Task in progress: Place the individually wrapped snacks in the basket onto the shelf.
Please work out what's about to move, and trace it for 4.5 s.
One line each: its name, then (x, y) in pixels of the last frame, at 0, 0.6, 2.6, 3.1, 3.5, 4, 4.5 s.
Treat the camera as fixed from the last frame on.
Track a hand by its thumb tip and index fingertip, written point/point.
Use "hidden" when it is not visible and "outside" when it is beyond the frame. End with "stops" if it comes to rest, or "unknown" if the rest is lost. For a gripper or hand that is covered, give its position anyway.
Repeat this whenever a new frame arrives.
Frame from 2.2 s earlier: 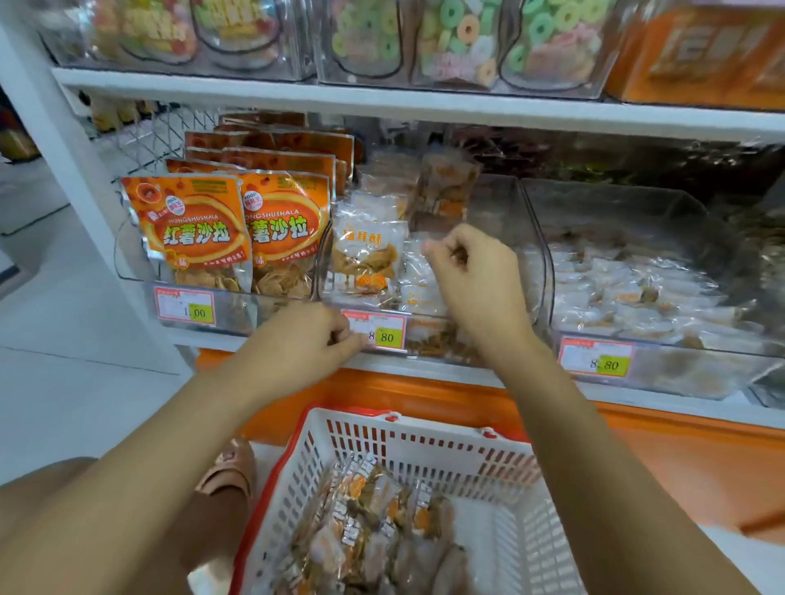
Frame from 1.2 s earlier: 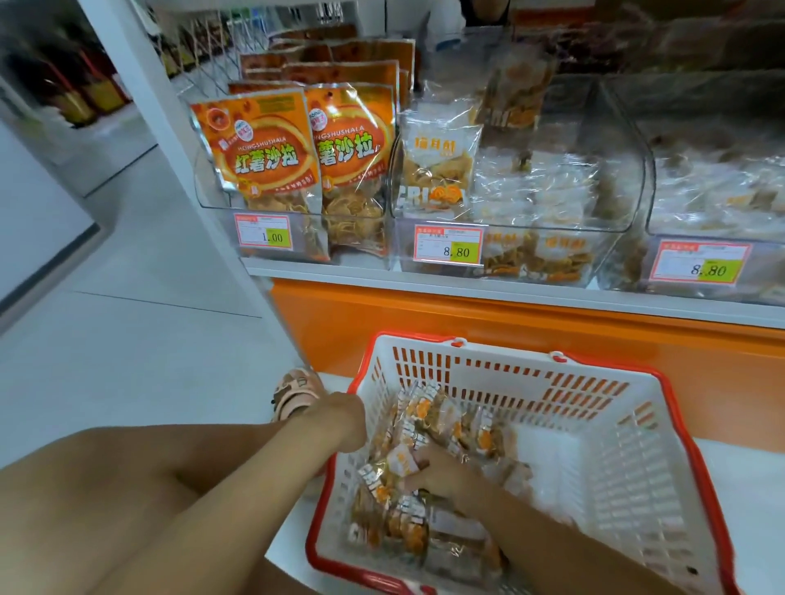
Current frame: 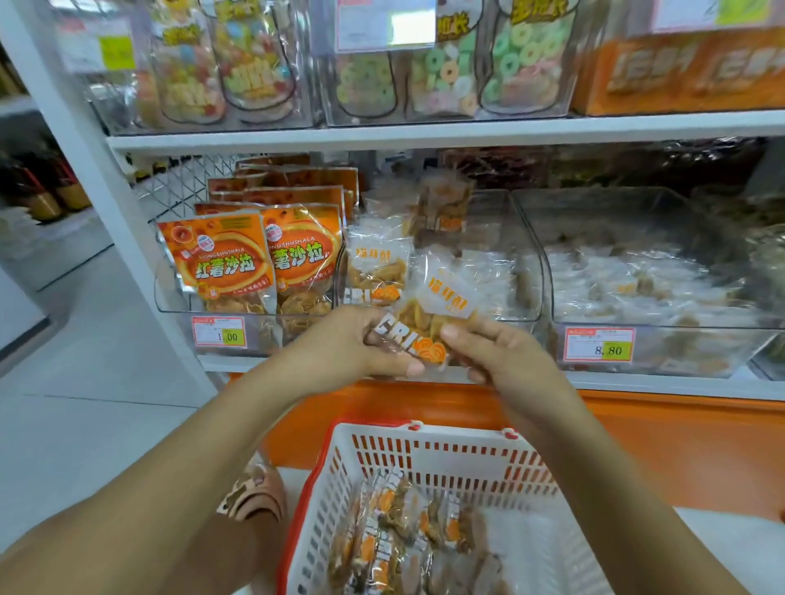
clear crispy snack packet: (429, 313) (452, 204) (438, 216) (438, 216) (438, 216) (438, 216) hidden
clear crispy snack packet: hidden hidden (401, 565) (395, 563) (423, 486) (461, 346) (449, 223)
left hand: (423, 371)/(416, 350) (383, 283)/(388, 290) (338, 524)/(303, 530) (339, 526)/(305, 535) (419, 501)/(403, 503) (451, 368)/(452, 369) (387, 287)/(388, 297)
right hand: (440, 332)/(430, 333) (461, 217)/(464, 210) (420, 585)/(413, 524) (414, 568)/(416, 555) (428, 438)/(437, 463) (489, 342)/(467, 346) (458, 223)/(471, 227)

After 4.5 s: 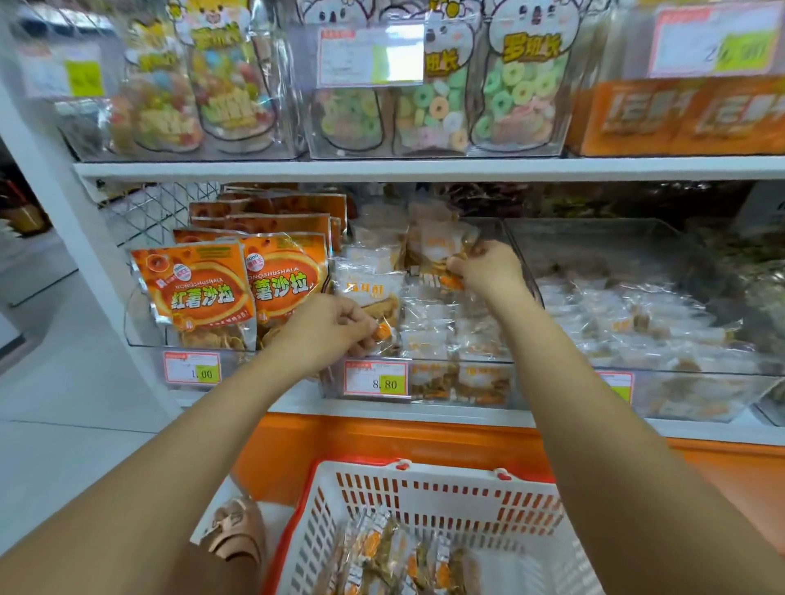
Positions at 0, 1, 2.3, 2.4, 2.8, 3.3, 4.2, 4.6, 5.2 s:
clear crispy snack packet: hidden hidden hidden hidden hidden hidden hidden (403, 562) (390, 554)
left hand: (373, 324)/(373, 336) (376, 319)/(379, 332) (378, 316)/(381, 330) (377, 318)/(380, 331) (377, 318)/(380, 331) (377, 317)/(378, 331) (331, 450)/(312, 476) unknown
right hand: (449, 255)/(462, 258) (414, 251)/(430, 245) (424, 294)/(455, 271) (429, 290)/(460, 268) (453, 261)/(454, 254) (421, 261)/(443, 243) (395, 417)/(418, 452) (418, 557)/(413, 545) (396, 575)/(401, 550)

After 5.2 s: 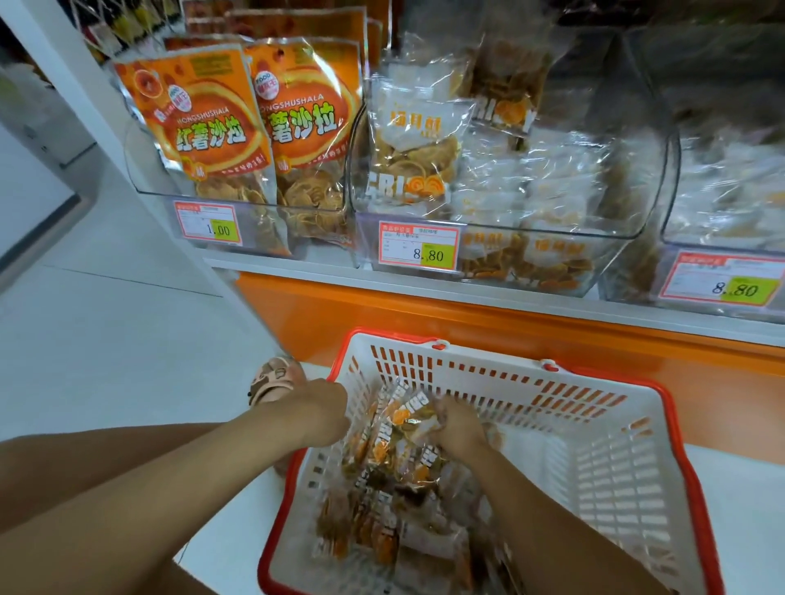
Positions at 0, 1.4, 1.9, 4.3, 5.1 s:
clear crispy snack packet: (420, 420) (522, 166) (518, 90) (510, 104) (510, 104)
clear crispy snack packet: hidden hidden hidden (425, 466) (482, 220)
left hand: (346, 409)/(325, 421) (489, 246)/(490, 235) (427, 156)/(423, 169) (328, 411)/(318, 404) (475, 218)/(475, 238)
right hand: (424, 437)/(431, 418) (543, 182)/(543, 199) (540, 84)/(549, 98) (450, 464)/(447, 467) (501, 230)/(491, 238)

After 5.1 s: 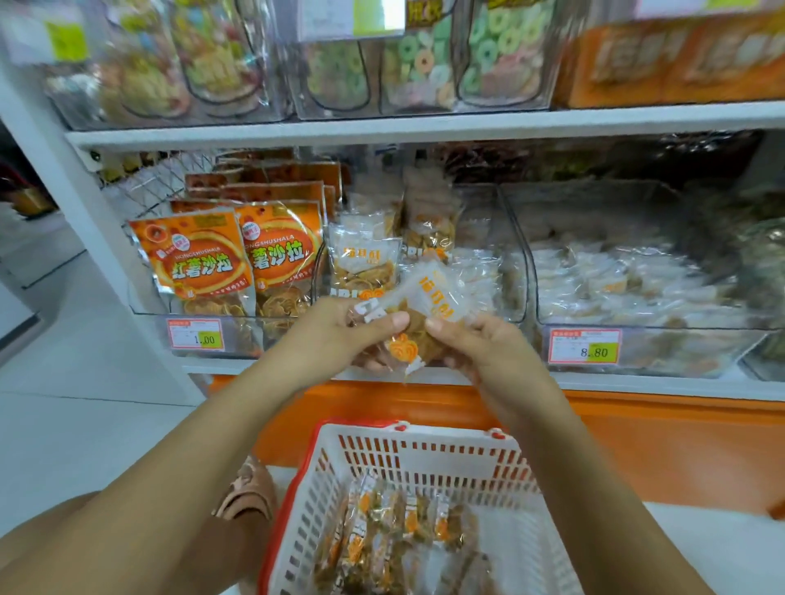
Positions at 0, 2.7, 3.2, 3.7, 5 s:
clear crispy snack packet: (415, 317) (424, 245) (424, 245) (424, 245) hidden
clear crispy snack packet: hidden (366, 561) (371, 523) (408, 442) (423, 250)
right hand: (421, 324)/(420, 329) (369, 563)/(369, 547) (379, 511)/(379, 510) (410, 412)/(400, 406) (430, 243)/(451, 225)

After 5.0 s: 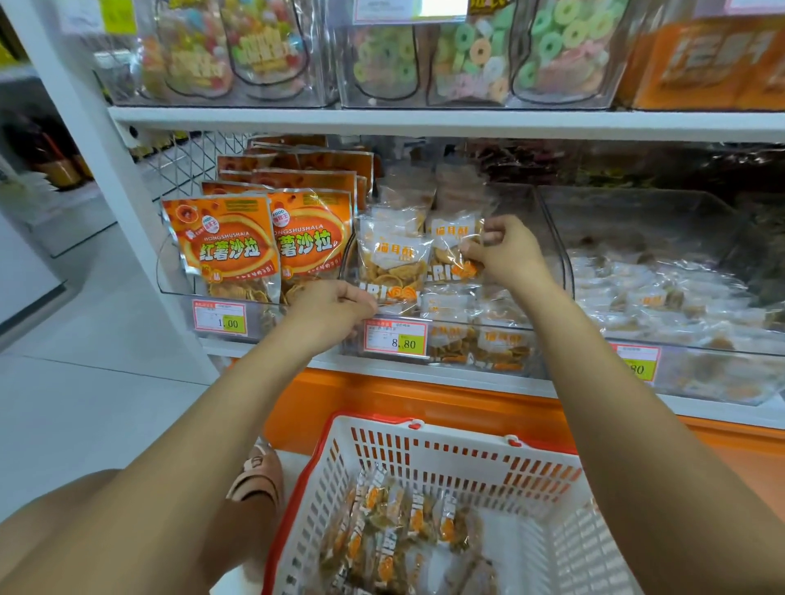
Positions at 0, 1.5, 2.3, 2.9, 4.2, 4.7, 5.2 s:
clear crispy snack packet: hidden (381, 521) (407, 501) (478, 338) (457, 255) stops
left hand: (374, 300)/(378, 303) (322, 483)/(296, 470) (399, 485)/(387, 476) (443, 345)/(455, 354) (427, 270)/(422, 276) (356, 422)/(327, 442) (324, 475)/(298, 461)
right hand: (462, 242)/(484, 224) (391, 538)/(394, 513) (422, 496)/(416, 481) (493, 312)/(482, 305) (472, 243)/(503, 255) (402, 438)/(433, 451) (463, 529)/(474, 543)

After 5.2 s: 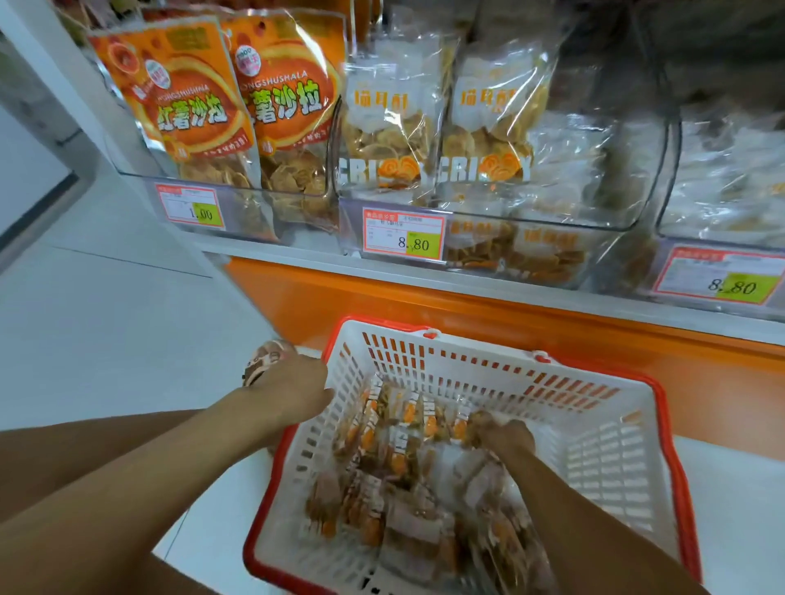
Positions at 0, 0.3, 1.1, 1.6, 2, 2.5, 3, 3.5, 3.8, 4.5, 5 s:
clear crispy snack packet: (471, 426) (465, 424) (460, 409) (465, 355) (499, 197) (491, 113) (483, 121) stops
clear crispy snack packet: (437, 420) (437, 420) (437, 420) (437, 420) (437, 420) (437, 420) (437, 420) (437, 420) (437, 420) (432, 420) (431, 404)
left hand: (332, 380)/(306, 364) (327, 381)/(300, 359) (398, 403)/(377, 356) (446, 404)/(451, 396) (439, 260)/(440, 240) (383, 221)/(380, 232) (383, 217)/(382, 232) (387, 224)/(381, 247) (353, 341)/(339, 363) (335, 382)/(321, 384) (369, 396)/(339, 385)
right hand: (476, 432)/(485, 446) (461, 421)/(477, 429) (466, 374)/(467, 387) (495, 277)/(500, 323) (506, 201)/(507, 199) (491, 110)/(521, 122) (463, 153)/(527, 109) (507, 92)/(552, 76) (409, 348)/(428, 360) (427, 421)/(447, 427) (425, 392)/(429, 388)

